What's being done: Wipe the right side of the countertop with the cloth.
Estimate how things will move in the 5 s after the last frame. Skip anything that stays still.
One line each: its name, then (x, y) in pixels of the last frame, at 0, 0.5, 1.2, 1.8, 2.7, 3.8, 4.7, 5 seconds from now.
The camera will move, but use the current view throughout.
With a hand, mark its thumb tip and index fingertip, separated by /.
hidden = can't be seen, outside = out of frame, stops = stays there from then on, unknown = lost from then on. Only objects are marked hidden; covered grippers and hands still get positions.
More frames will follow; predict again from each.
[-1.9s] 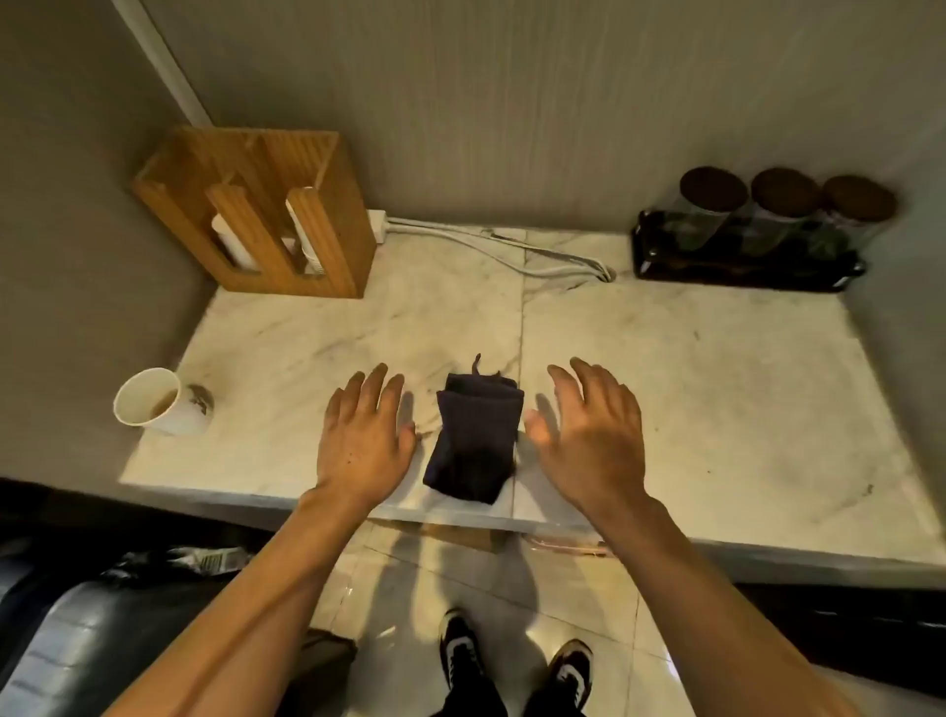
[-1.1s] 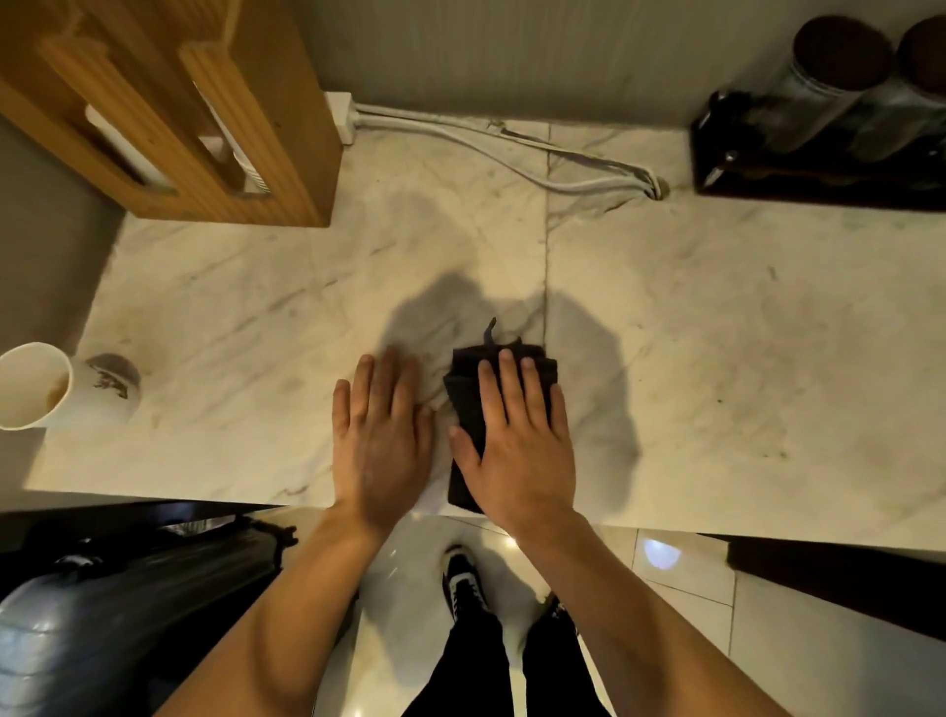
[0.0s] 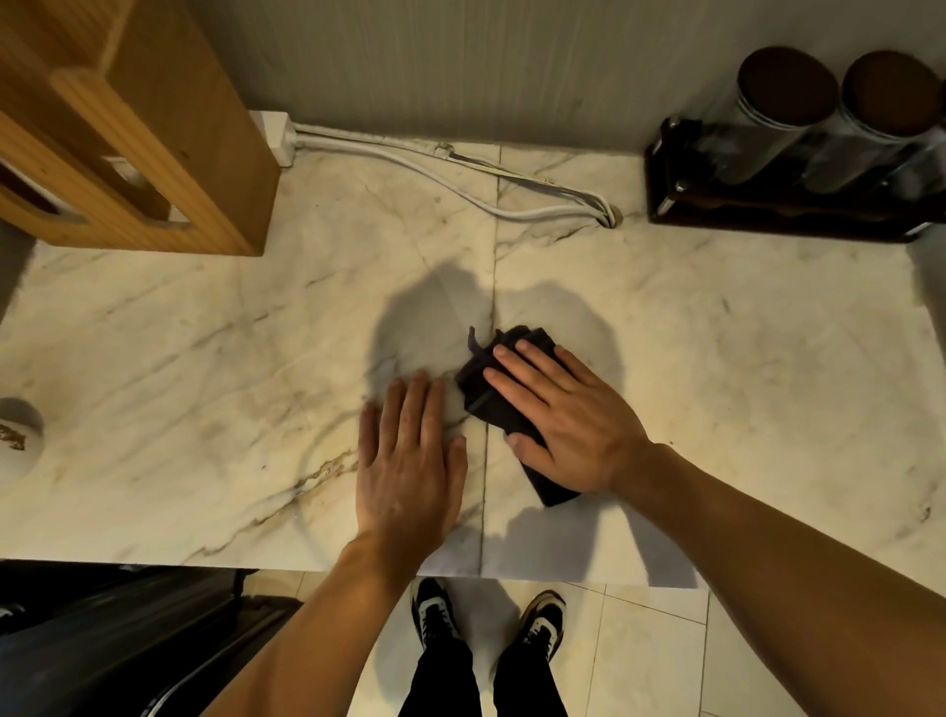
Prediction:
dark folded cloth: (529, 411) (536, 307) (586, 317) (611, 452) (664, 493) (674, 290) (727, 429) (734, 474)
left hand: (454, 436)/(429, 382) (460, 439)/(433, 385) (461, 440)/(434, 386) (463, 441)/(434, 382) (497, 417)/(476, 375) (510, 420)/(481, 371) (516, 421)/(487, 369) (525, 423)/(488, 372)
right hand: (512, 425)/(496, 361) (508, 316)/(516, 257) (555, 300)/(614, 275) (572, 431)/(636, 404) (638, 515)/(624, 439) (636, 285)/(663, 237) (684, 402)/(744, 375) (685, 448)/(746, 415)

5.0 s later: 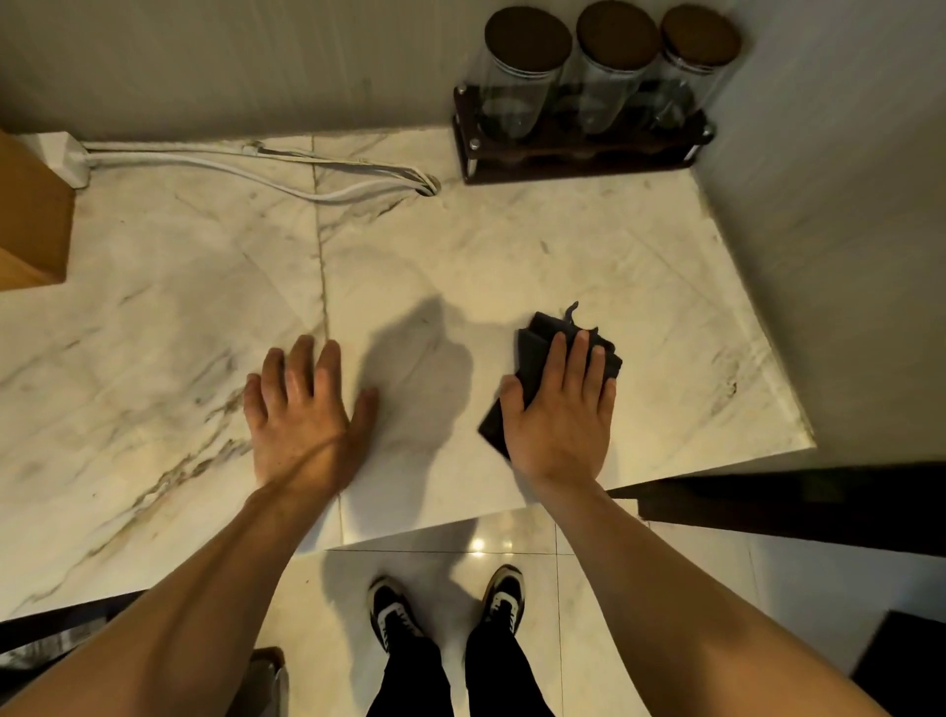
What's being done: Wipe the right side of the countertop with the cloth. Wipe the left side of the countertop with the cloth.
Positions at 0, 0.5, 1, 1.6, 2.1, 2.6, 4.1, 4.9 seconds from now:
dark folded cloth: (550, 387) (571, 420) (596, 411) (574, 316) (560, 245) (590, 248) (666, 379) (624, 251)
left hand: (367, 389)/(327, 350) (420, 403)/(389, 359) (479, 394)/(452, 355) (479, 396)/(454, 355) (479, 397)/(453, 355) (481, 396)/(454, 355) (530, 382)/(505, 344) (548, 384)/(524, 346)
right hand: (518, 378)/(568, 337) (539, 420)/(566, 360) (580, 430)/(570, 364) (556, 330)/(547, 271) (535, 244)/(548, 196) (564, 237)/(603, 204) (644, 393)/(641, 332) (603, 254)/(609, 205)

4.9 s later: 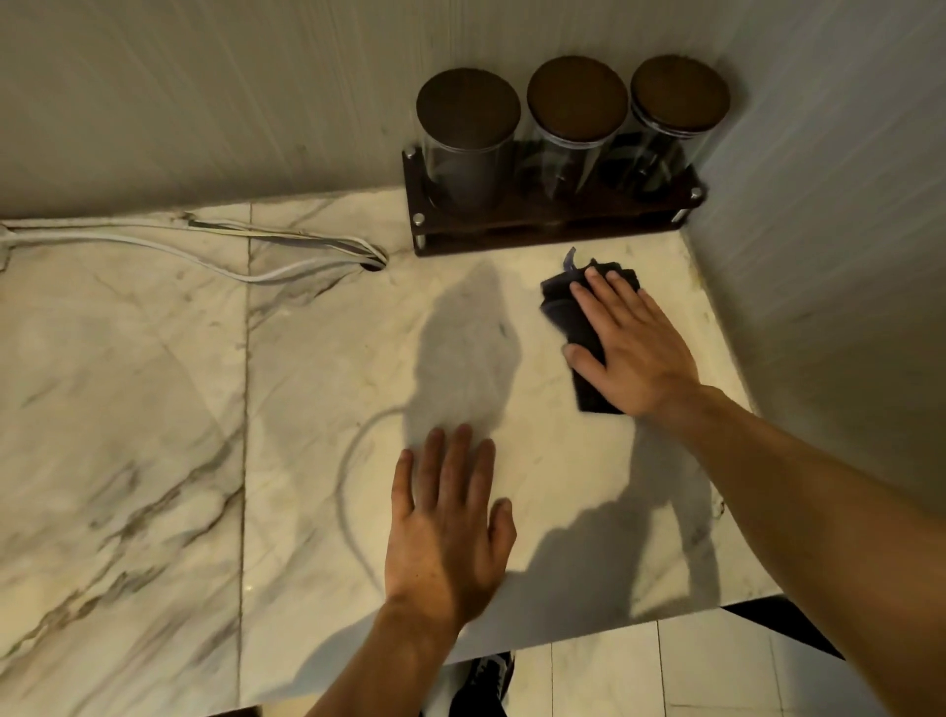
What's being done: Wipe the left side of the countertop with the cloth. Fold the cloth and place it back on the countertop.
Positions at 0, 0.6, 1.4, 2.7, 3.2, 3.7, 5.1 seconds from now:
dark folded cloth: (596, 336) (635, 304) (697, 449) (588, 668) outside outside (144, 597)
left hand: (497, 501)/(475, 449) (498, 499)/(476, 450) (500, 506)/(477, 451) (355, 643)/(350, 566) (225, 672)/(264, 609) outside (75, 673)/(66, 664)
right hand: (570, 341)/(580, 281) (611, 285)/(659, 254) (687, 440)/(737, 407) (575, 649)/(607, 593) outside outside (189, 495)/(174, 480)

